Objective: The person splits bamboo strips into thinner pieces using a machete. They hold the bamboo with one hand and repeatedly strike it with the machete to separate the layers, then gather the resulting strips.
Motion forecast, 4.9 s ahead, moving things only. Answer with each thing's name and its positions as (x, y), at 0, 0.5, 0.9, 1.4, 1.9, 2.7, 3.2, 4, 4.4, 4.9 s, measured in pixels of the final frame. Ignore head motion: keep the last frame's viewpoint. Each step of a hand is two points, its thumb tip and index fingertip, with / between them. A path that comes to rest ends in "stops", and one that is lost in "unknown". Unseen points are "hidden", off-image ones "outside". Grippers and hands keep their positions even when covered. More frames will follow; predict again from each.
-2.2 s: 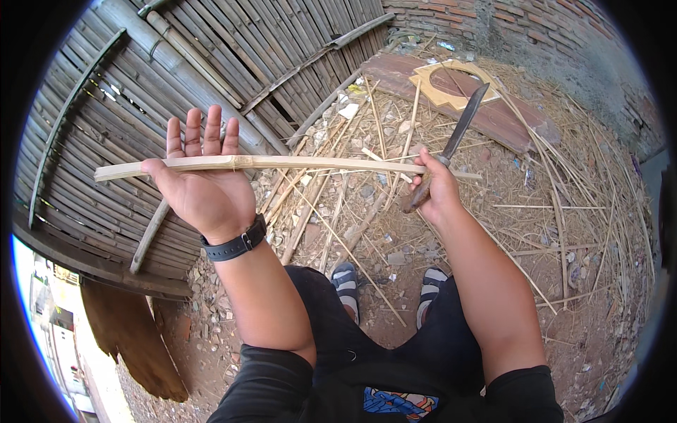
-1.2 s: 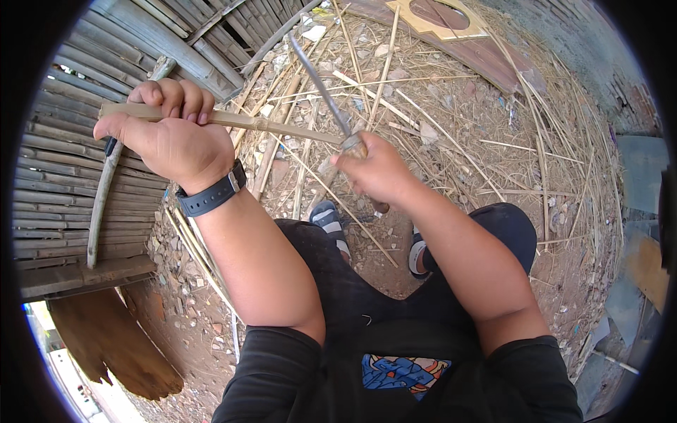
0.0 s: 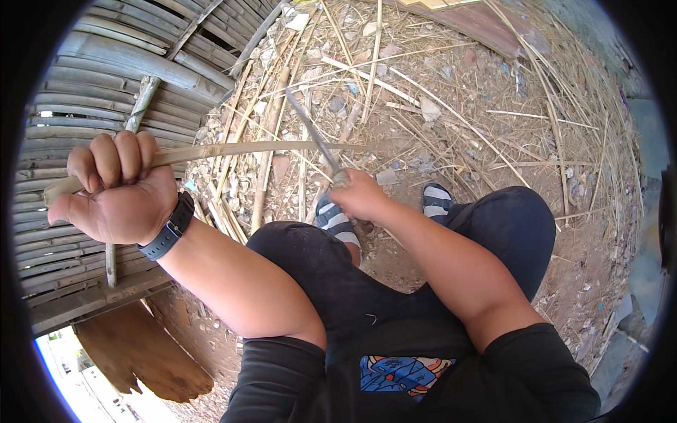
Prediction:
machete: (324, 150) (348, 161) (342, 165) (345, 169) (326, 174) (292, 149) (308, 141) (348, 170) (276, 171) (278, 153)
left hand: (45, 231)/(94, 191) (48, 216)/(93, 196) (46, 207)/(93, 185) (45, 214)/(93, 185) (45, 203)/(87, 177) (50, 204)/(87, 169) (47, 195)/(85, 157) (51, 207)/(86, 176) (50, 198)/(85, 174) (45, 191)/(83, 175)
right hand: (331, 198)/(333, 187) (339, 199)/(344, 193) (339, 200)/(342, 193) (344, 200)/(348, 191) (339, 202)/(343, 194) (317, 193)/(321, 177) (324, 189)/(327, 180) (345, 202)/(350, 193) (314, 204)/(315, 185) (313, 199)/(315, 186)

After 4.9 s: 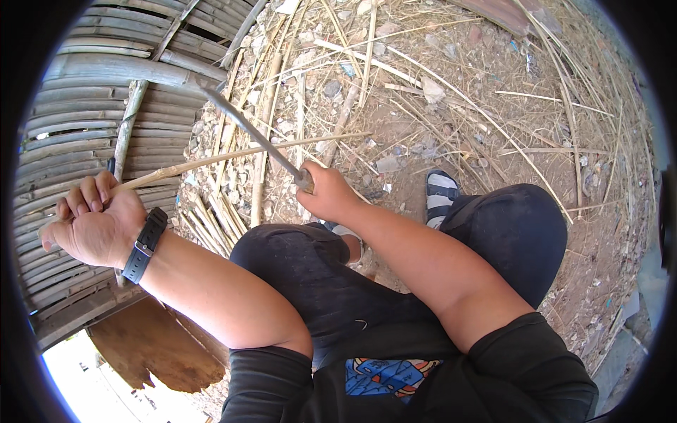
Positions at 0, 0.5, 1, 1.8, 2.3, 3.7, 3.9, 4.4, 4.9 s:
machete: (269, 146) (286, 126) (278, 130) (323, 150) (314, 149) (324, 144) (329, 154) (240, 134) (279, 124)
bamboo strip with a node: (217, 159) (215, 157) (217, 154) (219, 156) (221, 157) (217, 154) (217, 157) (212, 154) (194, 161)
left hand: (36, 230)/(66, 206) (39, 233)/(66, 205) (35, 230)/(64, 200) (34, 240)/(64, 212) (38, 239)/(66, 210) (38, 238)/(66, 206) (38, 236)/(66, 203) (40, 253)/(68, 225) (41, 274)/(74, 236)
right hand: (307, 193)/(311, 177) (309, 182)/(316, 169) (303, 186)/(308, 172) (334, 188)/(341, 177) (329, 190)/(336, 175) (337, 193)/(347, 181) (346, 195)/(353, 185) (292, 180)/(287, 160) (305, 183)/(304, 174)

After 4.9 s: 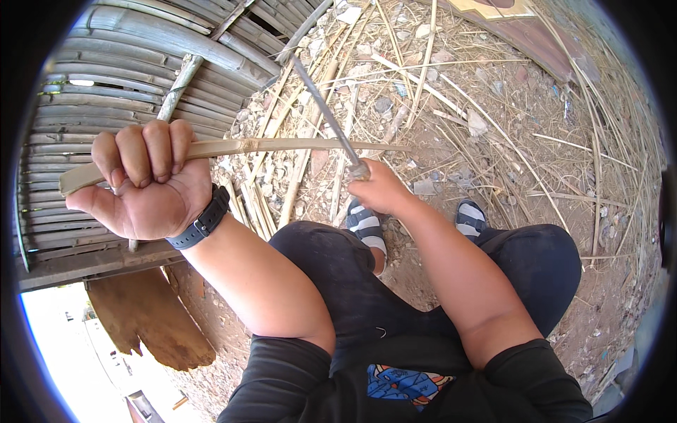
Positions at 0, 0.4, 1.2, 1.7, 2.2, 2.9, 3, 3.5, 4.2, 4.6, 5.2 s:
machete: (336, 129) (303, 128) (392, 154) (403, 166) (387, 173) (408, 177) (419, 166) (498, 25) (533, 76) (578, 78) (526, 181)
bamboo strip with a node: (270, 144) (274, 142) (280, 141) (283, 147) (285, 151) (280, 152) (285, 143) (129, 287) (173, 288) hidden hidden
left hand: (67, 211)/(118, 183) (64, 197)/(120, 170) (71, 213)/(114, 188) (77, 223)/(115, 203) (71, 214)/(112, 202) (68, 222)/(108, 202) (44, 224)/(88, 212) unknown
right hand: (352, 190)/(350, 182) (332, 191)/(334, 169) (385, 195)/(388, 192) (394, 201)/(402, 200) (390, 196)/(396, 185) (398, 202)/(402, 202) (402, 194)/(406, 194) (477, 83)/(487, 83) (517, 107)/(522, 109) (560, 100)/(563, 102) (522, 211)/(527, 208)

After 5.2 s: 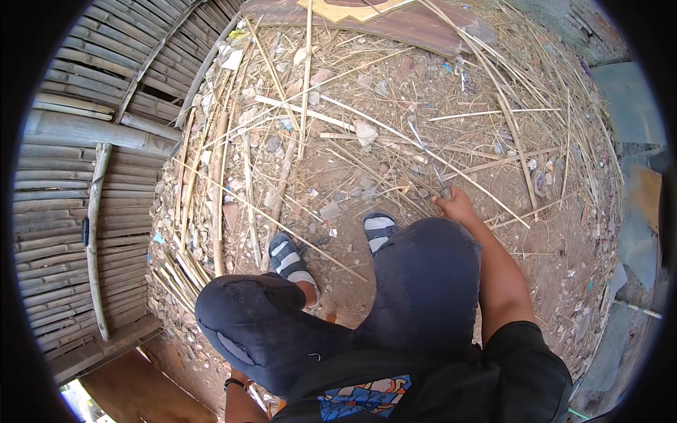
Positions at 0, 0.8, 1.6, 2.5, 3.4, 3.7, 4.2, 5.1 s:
machete: (434, 169) (388, 120) (348, 108) (325, 120) (304, 137) (318, 129) (336, 82) (220, 170)
narrow bamboo strip: (307, 78) (307, 78) (307, 78) (285, 86) (261, 107) (249, 78) (143, 153) (152, 223)
left hand: (236, 351)/(242, 352) (165, 241)/(172, 238) (209, 170)/(219, 177) (214, 168)/(224, 172) (240, 184)/(235, 182) (207, 170)/(203, 170) (37, 194)/(35, 189) (61, 327)/(70, 279)
right hand: (437, 200)/(443, 195) (403, 128)/(413, 124) (360, 110)/(371, 119) (341, 130)/(345, 128) (325, 143)/(323, 142) (346, 129)/(342, 121) (392, 91)/(391, 68) (255, 207)/(270, 187)

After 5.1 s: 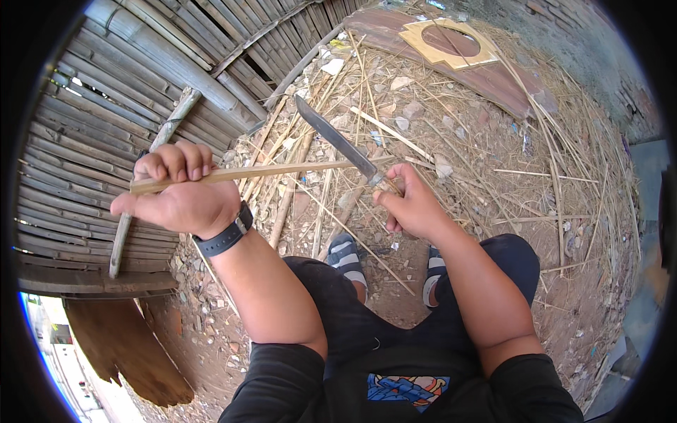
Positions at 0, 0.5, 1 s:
machete: (349, 151) (348, 178) (362, 172)
narrow bamboo strip: (270, 169) (283, 165) (288, 163)
left hand: (109, 218)/(163, 171) (123, 201)/(180, 161) (115, 184)/(191, 150)
right hand: (376, 191)/(384, 181) (357, 229)/(363, 212) (355, 224)/(360, 214)

